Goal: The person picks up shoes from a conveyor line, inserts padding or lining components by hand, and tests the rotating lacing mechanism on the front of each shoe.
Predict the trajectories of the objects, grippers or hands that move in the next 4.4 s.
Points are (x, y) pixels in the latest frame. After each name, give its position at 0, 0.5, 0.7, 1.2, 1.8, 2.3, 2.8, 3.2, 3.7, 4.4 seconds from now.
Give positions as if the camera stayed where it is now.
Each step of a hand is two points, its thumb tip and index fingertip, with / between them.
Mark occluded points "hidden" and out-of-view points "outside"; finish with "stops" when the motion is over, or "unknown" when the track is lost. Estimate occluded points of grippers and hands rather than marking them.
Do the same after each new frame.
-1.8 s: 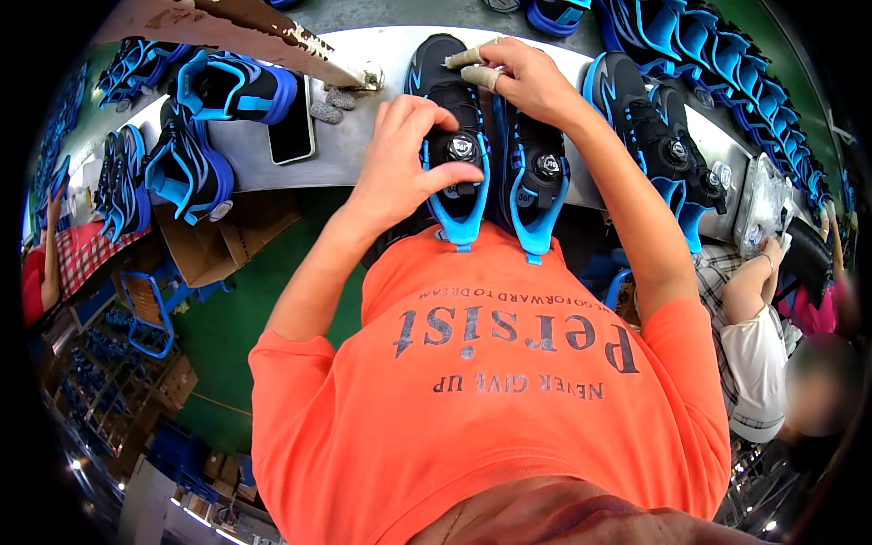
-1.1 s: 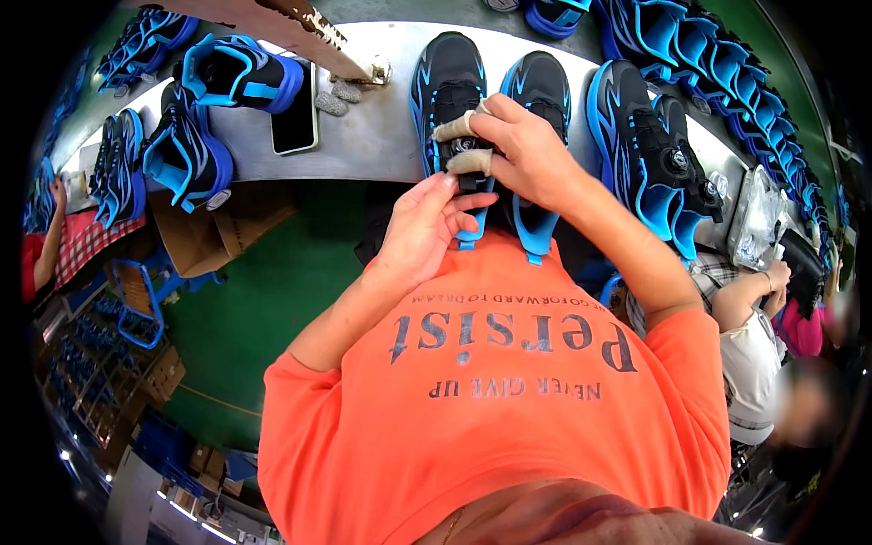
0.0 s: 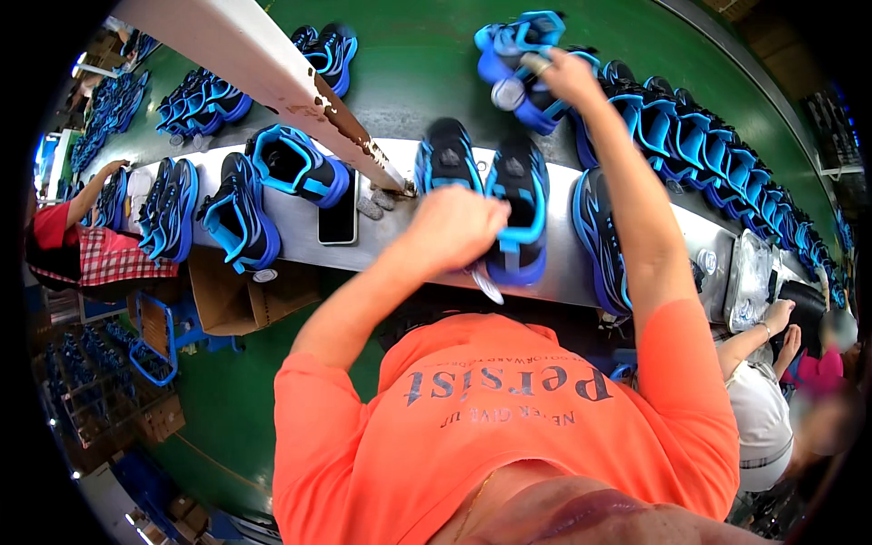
pair of black and blue sneakers: (484, 198) (405, 121) stops
pair of black and blue sneakers: (531, 71) (519, 197) (496, 246) (496, 264) (481, 245) (495, 253) stops
left hand: (498, 210)/(480, 220) (475, 226)/(450, 168) (462, 267)/(442, 223) (468, 280)/(488, 253) (453, 256)/(477, 229) (476, 257)/(486, 240) (469, 251)/(479, 230) (465, 248)/(481, 215) (473, 249)/(484, 221) (522, 295)/(528, 300)
right hand: (514, 64)/(531, 56) (510, 269)/(520, 238) (499, 341)/(491, 304) (532, 282)/(525, 249) (490, 288)/(491, 260) (524, 286)/(511, 269) (519, 276)/(527, 263) (519, 289)/(508, 268) (522, 290)/(511, 266) (529, 288)/(518, 258)

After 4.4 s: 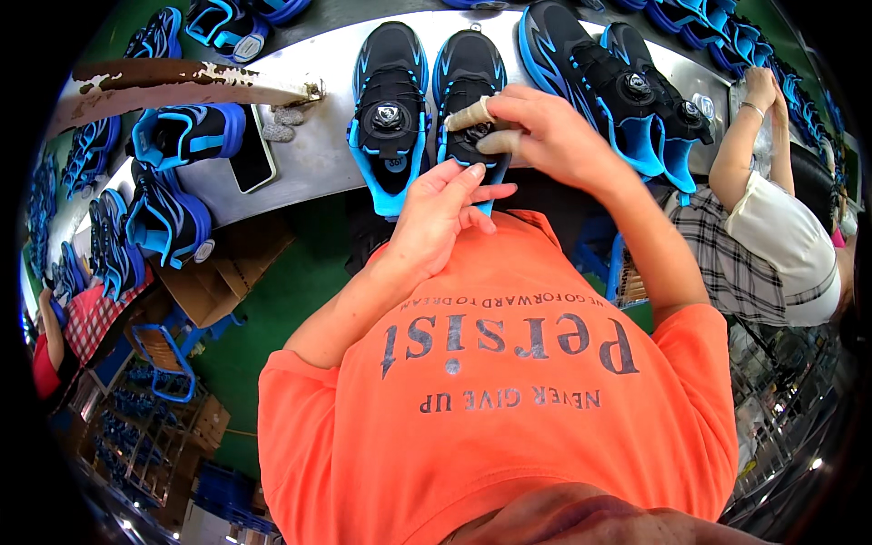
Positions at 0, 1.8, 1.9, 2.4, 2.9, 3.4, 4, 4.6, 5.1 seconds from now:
pair of black and blue sneakers: (431, 117) (432, 106) (431, 106) (433, 115) (432, 116) (432, 114) (424, 110) (416, 109) (411, 111)
left hand: (479, 164)/(490, 169) (430, 142)/(426, 133) (414, 116)/(402, 95) (408, 147)/(409, 100) (414, 142)/(411, 95) (402, 143)/(410, 120) (353, 172)/(369, 169) (391, 154)/(417, 149) (388, 157)/(412, 155)
right hand: (486, 153)/(462, 119) (446, 99)/(438, 60) (435, 82)/(429, 41) (359, 77)/(342, 56) (361, 76)/(346, 56) (363, 76)/(345, 58) (396, 82)/(376, 69) (399, 153)/(381, 133) (415, 145)/(379, 123)

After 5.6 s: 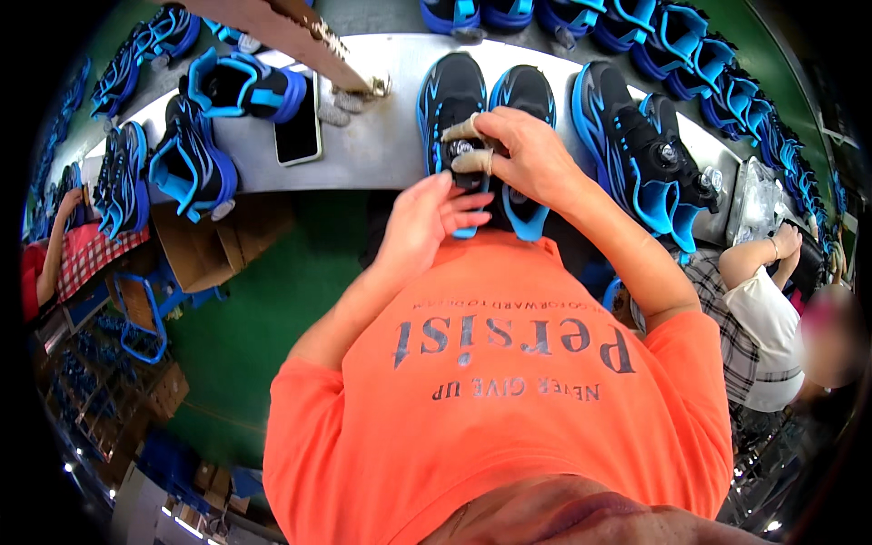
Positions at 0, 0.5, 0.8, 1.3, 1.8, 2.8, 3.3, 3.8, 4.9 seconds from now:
pair of black and blue sneakers: (488, 142) (493, 134) outside outside stops
pair of black and blue sneakers: (477, 15) outside outside (498, 130) (490, 155) (488, 151) (486, 150) (491, 153) (502, 153)
left hand: (444, 168)/(471, 176) (526, 193)/(513, 189) outside (416, 173)/(413, 145) (450, 171)/(478, 135) (473, 173)/(470, 153) (469, 178)/(479, 143) (469, 177)/(475, 138) (463, 173)/(469, 142)
right hand: (464, 164)/(450, 136) outside outside (489, 237)/(481, 202) (538, 161)/(533, 122) (537, 184)/(535, 155) (534, 195)/(523, 158) (538, 199)/(519, 162) (533, 201)/(531, 168)

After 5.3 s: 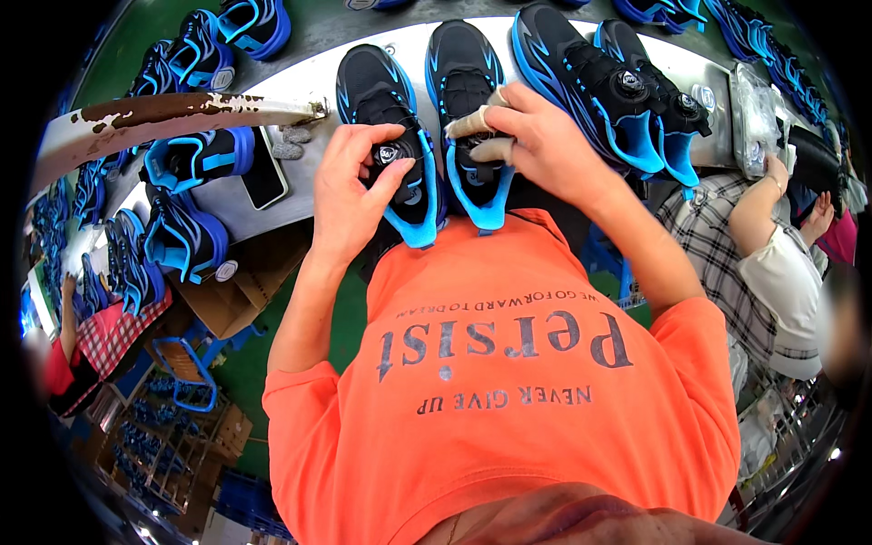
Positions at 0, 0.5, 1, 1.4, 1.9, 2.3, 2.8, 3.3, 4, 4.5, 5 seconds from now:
pair of black and blue sneakers: (428, 132) (429, 133) (422, 134) (413, 136) (409, 136) (409, 134) (415, 137) (423, 139) (422, 124) (404, 112) outside
left hand: (405, 165)/(397, 133) (403, 164)/(398, 134) (403, 178)/(402, 145) (402, 166)/(396, 116) (400, 180)/(415, 141) (413, 166)/(385, 146) (390, 205)/(404, 196) (403, 206)/(418, 193) (458, 170)/(444, 174) (446, 176)/(433, 179) outside
right hand: (483, 158)/(462, 129) (473, 157)/(470, 119) (482, 142)/(470, 100) (462, 112)/(442, 90) (457, 113)/(440, 100) (449, 112)/(432, 100) (403, 169)/(374, 154) (392, 171)/(374, 155) (474, 134)/(465, 94) (312, 23)/outside unknown

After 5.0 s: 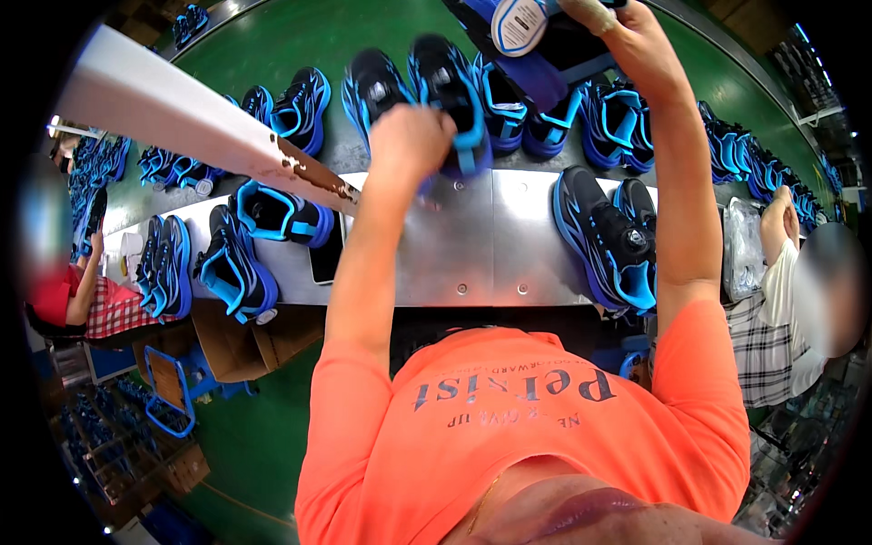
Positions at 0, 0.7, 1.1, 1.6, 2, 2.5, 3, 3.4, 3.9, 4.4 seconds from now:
pair of black and blue sneakers: (416, 109) (377, 152) stops
pair of black and blue sneakers: (531, 38) (477, 264) (472, 264) (468, 265) (469, 266) (473, 267) stops
left hand: (441, 118)/(432, 127) (432, 282)/(406, 238) (442, 286)/(456, 263) (455, 314)/(465, 276) (465, 290)/(464, 272) (457, 281)/(457, 266) (453, 288)/(459, 256) (463, 294)/(468, 265) (458, 295)/(470, 267) (449, 291)/(459, 260)
right hand: outside/(544, 3) (515, 348)/(503, 317) (509, 254)/(501, 229) (513, 309)/(496, 275) (516, 306)/(498, 279) (525, 289)/(507, 269) (517, 302)/(506, 275) (516, 286)/(504, 258) (514, 292)/(503, 261) (510, 294)/(500, 266)

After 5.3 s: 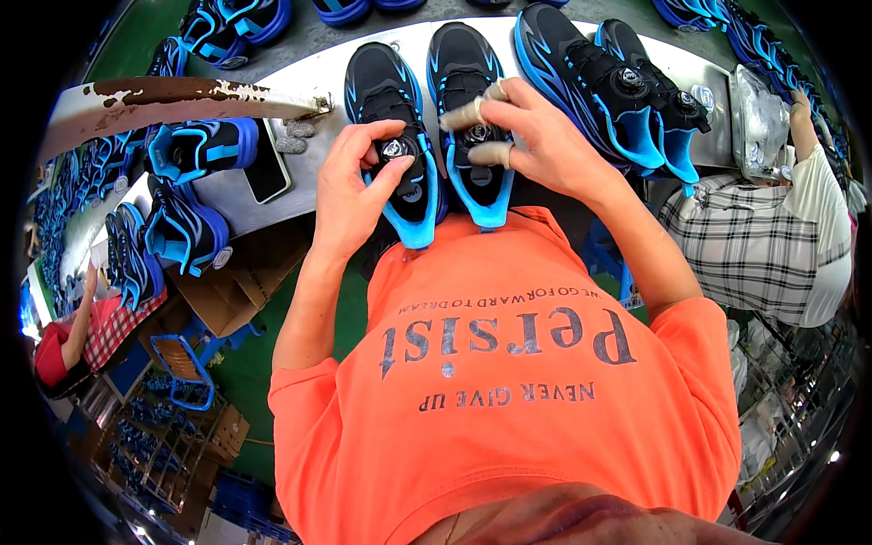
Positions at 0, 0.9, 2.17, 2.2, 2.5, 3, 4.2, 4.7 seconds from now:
pair of black and blue sneakers: (431, 132) (409, 125) (386, 103) (386, 101) (366, 89) outside (197, 37) (197, 37)
pair of black and blue sneakers: (368, 8) (368, 8) (368, 8) outside outside hidden (428, 136) (420, 134)
left hand: (404, 163)/(399, 130) (396, 160)/(395, 114) (445, 172)/(434, 176) (447, 174)/(436, 176) (427, 144)/(411, 152) outside (402, 210)/(420, 187) (409, 158)/(396, 142)
right hand: (470, 160)/(463, 124) (469, 126)/(459, 103) (298, 18)/outside (284, 22)/outside outside outside (504, 180)/(461, 144) (487, 143)/(466, 125)

